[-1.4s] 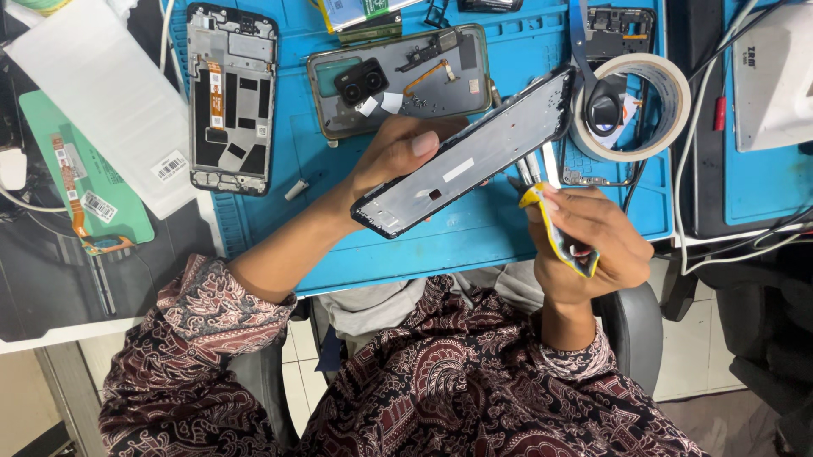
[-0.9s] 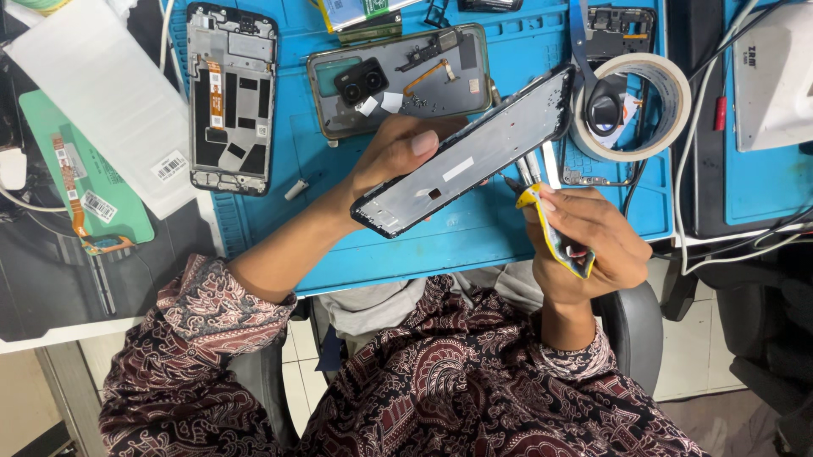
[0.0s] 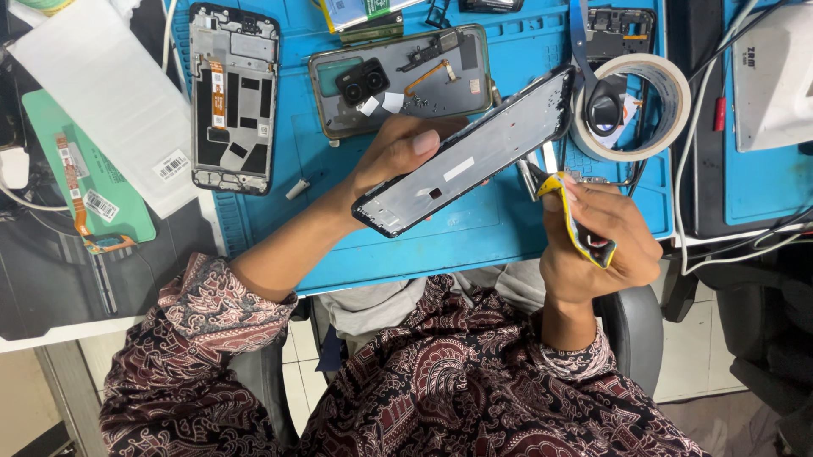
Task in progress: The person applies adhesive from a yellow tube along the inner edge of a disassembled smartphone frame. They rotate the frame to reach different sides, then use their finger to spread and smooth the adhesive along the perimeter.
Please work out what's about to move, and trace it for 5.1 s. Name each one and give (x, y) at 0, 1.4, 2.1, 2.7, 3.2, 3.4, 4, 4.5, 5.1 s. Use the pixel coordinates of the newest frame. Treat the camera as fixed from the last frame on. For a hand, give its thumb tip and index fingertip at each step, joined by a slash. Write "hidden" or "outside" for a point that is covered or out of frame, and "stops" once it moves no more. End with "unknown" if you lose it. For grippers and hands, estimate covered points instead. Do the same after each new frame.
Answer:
phone frame with silver plate: (462, 154) (460, 179) (454, 182) (452, 205) (452, 208) (451, 209) (458, 200) stops
yellow adhesive tube: (574, 221) (660, 186) (618, 236) (581, 242) (576, 245) (577, 246) (587, 235) (595, 224) (596, 224)
left hand: (426, 146)/(483, 163) (424, 185)/(509, 162) (446, 160)/(501, 150) (449, 192)/(494, 184) (450, 195)/(494, 188) (457, 195)/(492, 186) (457, 186)/(501, 178) (460, 180)/(505, 173) (459, 180)/(504, 171)
right hand: (549, 188)/(569, 197) (622, 188)/(651, 144) (570, 200)/(599, 188) (554, 224)/(571, 204) (550, 226)/(565, 209) (549, 227)/(566, 208) (559, 215)/(576, 194) (567, 204)/(587, 185) (568, 205)/(587, 183)

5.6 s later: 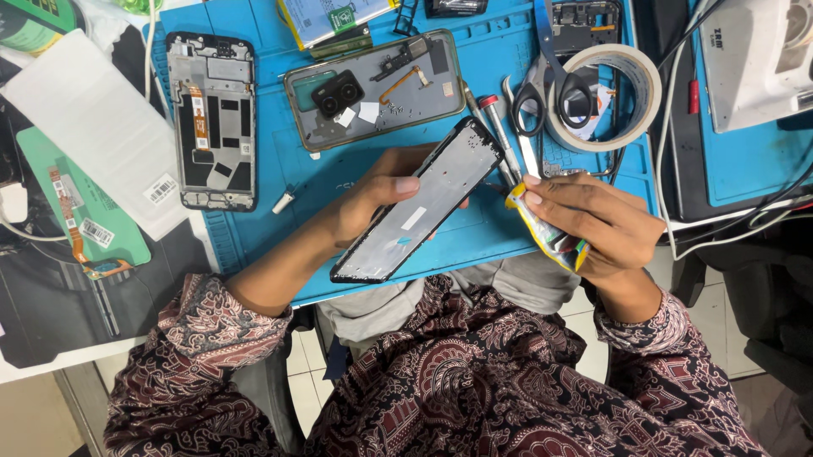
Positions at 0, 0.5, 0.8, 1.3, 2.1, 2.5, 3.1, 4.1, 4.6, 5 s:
yellow adhesive tube: (546, 227) (551, 220) (549, 218) (552, 215) (551, 211) (550, 212) (554, 214) (547, 222) (553, 217) (554, 218)
right hand: (520, 209)/(532, 189) (525, 201)/(539, 181) (523, 200)/(537, 180) (526, 195)/(539, 177) (529, 189)/(542, 175) (528, 189)/(540, 176) (530, 191)/(544, 178) (526, 201)/(537, 187) (531, 194)/(545, 181) (535, 197)/(546, 183)

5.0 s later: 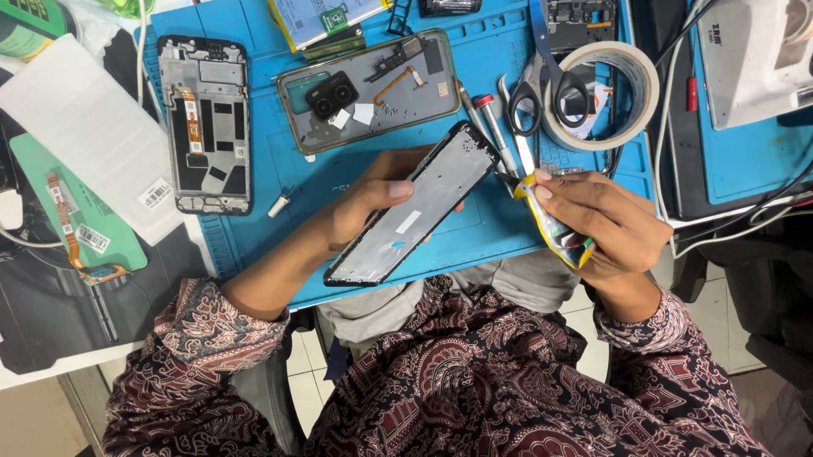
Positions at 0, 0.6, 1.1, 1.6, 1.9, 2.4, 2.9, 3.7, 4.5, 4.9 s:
phone frame with silver plate: (412, 206) (412, 205) (412, 206) (414, 207) (413, 207) (417, 211) (473, 369) (341, 297) (308, 262) (305, 263)
yellow adhesive tube: (551, 222) (551, 222) (552, 224) (555, 224) (558, 223) (666, 170) (737, 351) (435, 305) (367, 266) (367, 266)
left hand: (404, 193)/(460, 178) (404, 194)/(460, 173) (411, 191)/(459, 170) (406, 196)/(462, 179) (411, 194)/(457, 176) (405, 186)/(465, 135) (378, 309)/(481, 252) (263, 316)/(319, 226) (237, 280)/(293, 197) (236, 283)/(294, 199)
right hand: (532, 201)/(543, 187) (533, 199)/(544, 184) (532, 204)/(542, 187) (532, 200)/(545, 188) (534, 202)/(549, 187) (628, 162)/(650, 147) (698, 354)/(722, 304) (394, 271)/(412, 275) (332, 233)/(340, 229) (332, 233)/(341, 231)

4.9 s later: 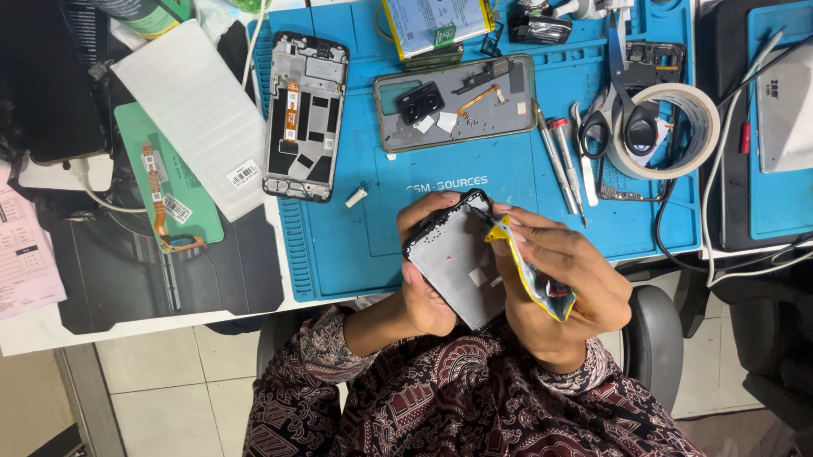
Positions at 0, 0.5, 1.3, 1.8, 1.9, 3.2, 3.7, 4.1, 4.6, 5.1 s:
phone frame with silver plate: (461, 259) (468, 256) (469, 255) (470, 254) stops
yellow adhesive tube: (531, 268) (538, 265) (546, 261) (546, 259) (543, 260) (552, 255) (560, 253) stops
left hand: (404, 269)/(449, 202) (409, 263)/(454, 200) (407, 259)/(454, 196) (408, 254)/(457, 193) (408, 254)/(455, 194) (413, 254)/(456, 192) stops
right hand: (494, 236)/(513, 236) (502, 234)/(522, 233) (508, 230)/(527, 232) (511, 226)/(528, 227) (510, 227)/(527, 229) (517, 222)/(537, 225) (523, 218)/(544, 230) (525, 219)/(549, 231) (525, 220)/(550, 234) (524, 221)/(551, 238)

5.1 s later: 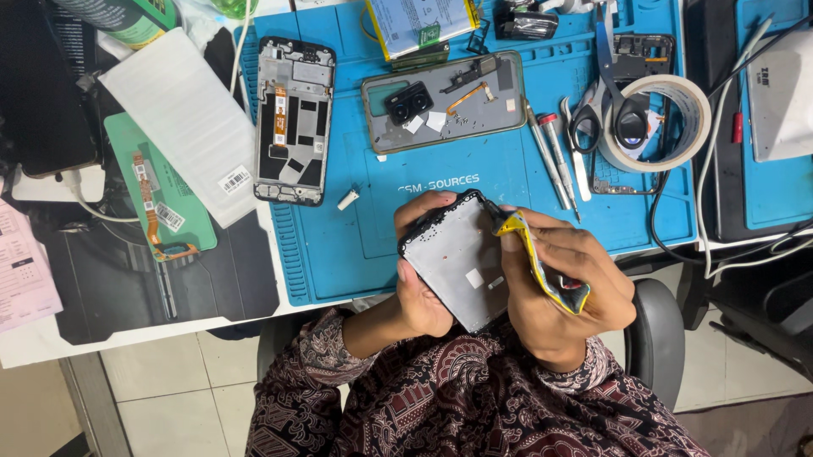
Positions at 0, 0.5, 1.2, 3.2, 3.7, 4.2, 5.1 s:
phone frame with silver plate: (459, 260) (458, 260) (452, 258) (197, 305) (256, 289) (422, 269) (446, 263)
yellow adhesive tube: (544, 263) (542, 263) (706, 224) (515, 189) stops
small white tube cap: (348, 199) (348, 199) (348, 199) (348, 199) (395, 169) (449, 134) (459, 138)
left hand: (397, 262)/(442, 200) (396, 264)/(442, 200) (381, 241)/(443, 177) (80, 365)/(93, 267) (142, 337)/(157, 251) (338, 237)/(383, 185) (371, 229)/(413, 180)
right hand: (506, 229)/(533, 246) (504, 229)/(532, 246) (673, 221)/(683, 213) unknown

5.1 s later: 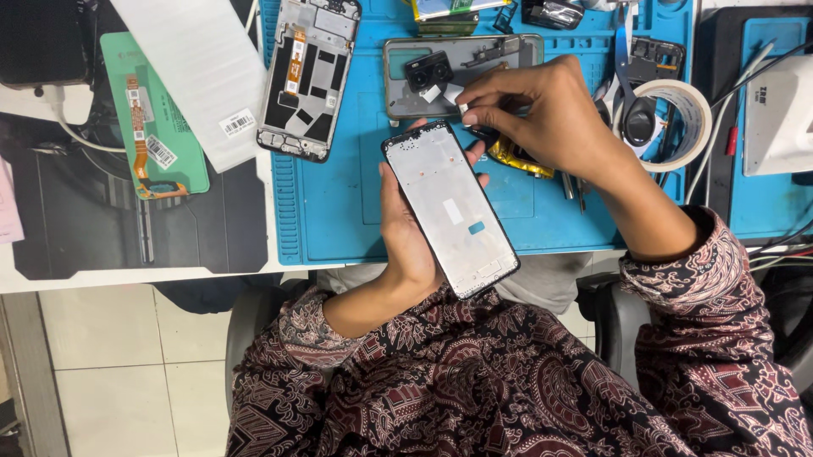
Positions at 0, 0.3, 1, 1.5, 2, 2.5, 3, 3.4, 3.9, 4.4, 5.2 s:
phone frame with silver plate: (450, 208) (450, 208) (448, 206) (448, 206) (449, 206) (456, 210) (515, 235) (571, 263) (621, 283) (628, 286) (637, 287)
small white tube cap: (464, 108) (462, 107) (462, 110) (459, 111) (459, 111) (469, 114) (558, 148) (622, 182) (649, 188) (657, 196) (646, 214)
left hand: (379, 163)/(427, 121) (378, 159)/(426, 117) (377, 159)/(424, 116) (376, 162)/(424, 116) (377, 162)/(425, 118) (387, 167)/(434, 121) (449, 184)/(506, 144) (514, 207)/(569, 170) (572, 249)/(618, 199) (585, 255)/(627, 207) (606, 272)/(637, 212)
right hand: (469, 117)/(465, 94) (469, 115)/(465, 91) (469, 116)/(464, 94) (465, 118)/(463, 94) (468, 117)/(463, 94) (481, 122)/(472, 100) (579, 157)/(581, 138) (655, 193)/(671, 179) (704, 198)/(718, 194) (715, 205)/(728, 200) (718, 225)/(733, 215)

